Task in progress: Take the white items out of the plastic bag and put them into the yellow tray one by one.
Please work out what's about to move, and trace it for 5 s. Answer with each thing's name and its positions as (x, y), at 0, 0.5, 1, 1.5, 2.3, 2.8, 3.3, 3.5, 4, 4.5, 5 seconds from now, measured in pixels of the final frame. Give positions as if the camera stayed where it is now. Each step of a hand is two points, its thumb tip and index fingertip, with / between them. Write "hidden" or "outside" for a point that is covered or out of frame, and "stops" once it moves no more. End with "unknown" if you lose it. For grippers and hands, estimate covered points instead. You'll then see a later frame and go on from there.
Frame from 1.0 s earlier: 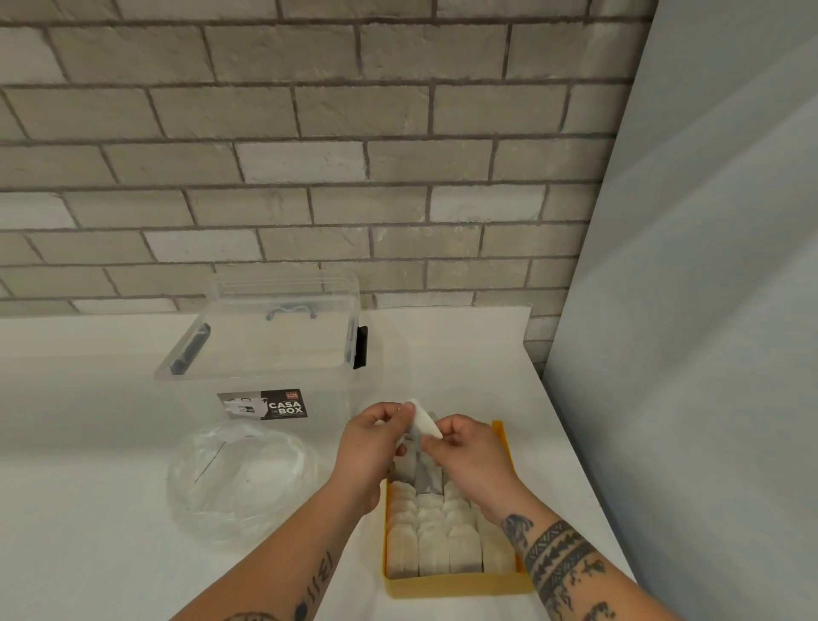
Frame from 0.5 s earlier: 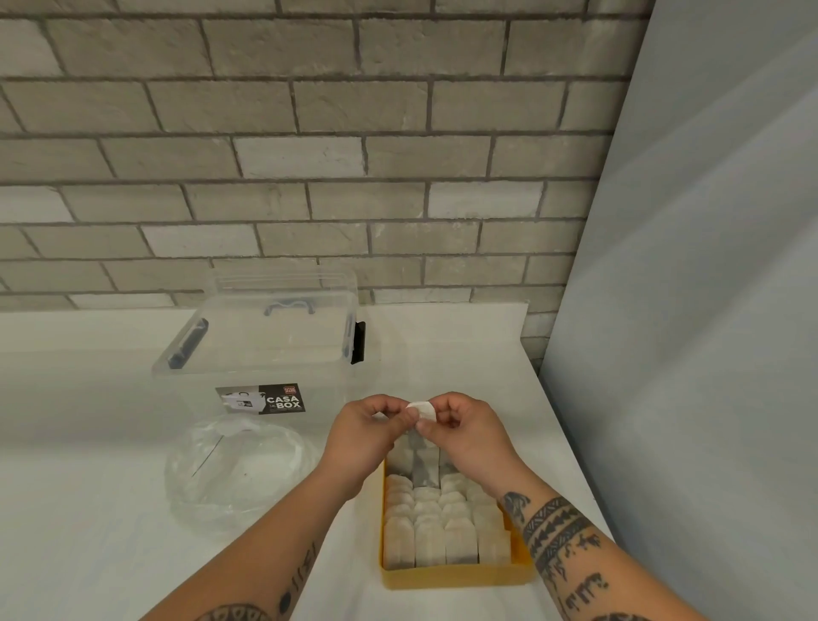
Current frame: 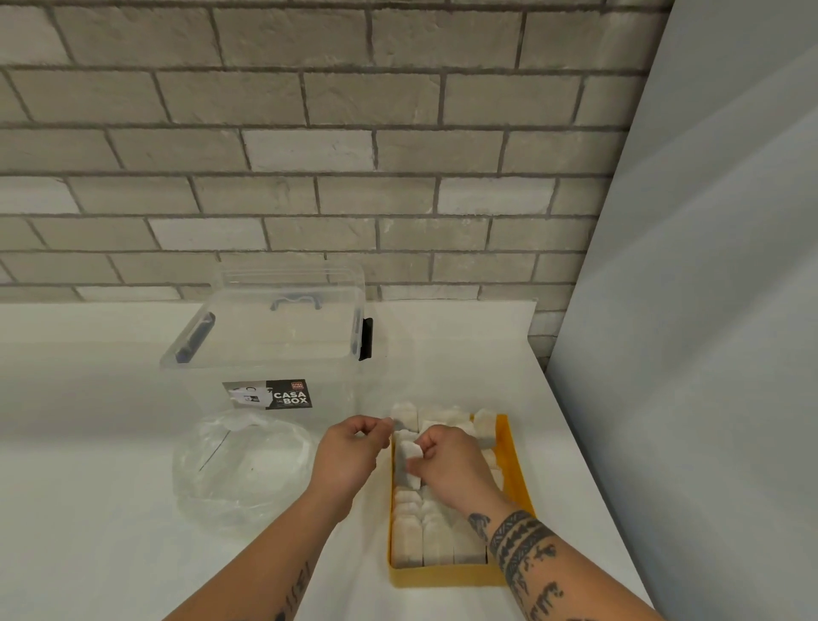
white tea bag: (409, 465) (434, 469) stops
white tea bag: hidden (381, 441) (405, 435) (428, 440) (433, 461) hidden hidden hidden hidden hidden (426, 344)
white tea bag: hidden hidden hidden hidden (394, 447) (436, 418) (463, 432) (461, 429) (468, 439) (464, 436) (457, 466)
left hand: (389, 417)/(391, 433) (375, 433)/(390, 405) (410, 415)/(426, 393) (423, 423)/(427, 429) (392, 455)/(402, 414) (454, 428)/(450, 393) (469, 407)/(469, 404) (456, 409)/(459, 406) (460, 424)/(461, 405) (464, 431)/(466, 431) (397, 450)/(411, 437)
right hand: (406, 461)/(414, 457) (419, 425)/(426, 416) (405, 442)/(417, 430) (425, 436)/(432, 439) (439, 451)/(449, 440) (455, 432)/(457, 440) (473, 421)/(475, 419) (475, 421)/(473, 415) (491, 409)/(473, 407) (475, 420)/(475, 421) (464, 444)/(468, 447)

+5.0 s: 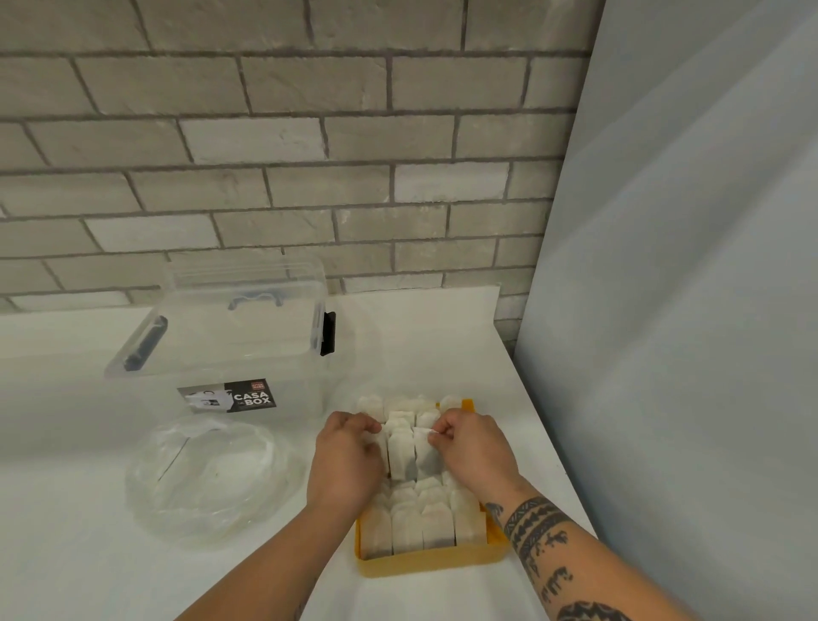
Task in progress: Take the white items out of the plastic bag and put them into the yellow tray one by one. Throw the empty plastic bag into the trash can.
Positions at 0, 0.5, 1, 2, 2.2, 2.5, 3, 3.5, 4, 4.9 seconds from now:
white tea bag: (428, 453) (412, 330) (412, 330) (412, 330) (412, 330) (412, 330) (412, 330) (412, 330) hidden hidden
yellow tray: (426, 490) (426, 490) (421, 470) (411, 361) (410, 356) stops
clear plastic bag: (213, 478) (213, 478) (213, 478) (213, 478) (213, 478) (213, 478) (213, 478) (213, 478) (196, 490) outside
left hand: (363, 443)/(377, 428) (362, 444)/(360, 432) (351, 437)/(354, 430) (354, 338)/(361, 336) (353, 333)/(358, 330) (354, 331)/(359, 328) (355, 335)/(371, 347) (266, 389)/(277, 387) (131, 496)/(149, 446) (402, 616)/outside
right hand: (430, 431)/(434, 434) (469, 427)/(479, 410) (475, 420)/(460, 426) (458, 331)/(454, 331) (455, 325)/(452, 327) (454, 322)/(450, 327) (470, 324)/(466, 347) (377, 422)/(381, 423) (240, 499)/(247, 477) outside

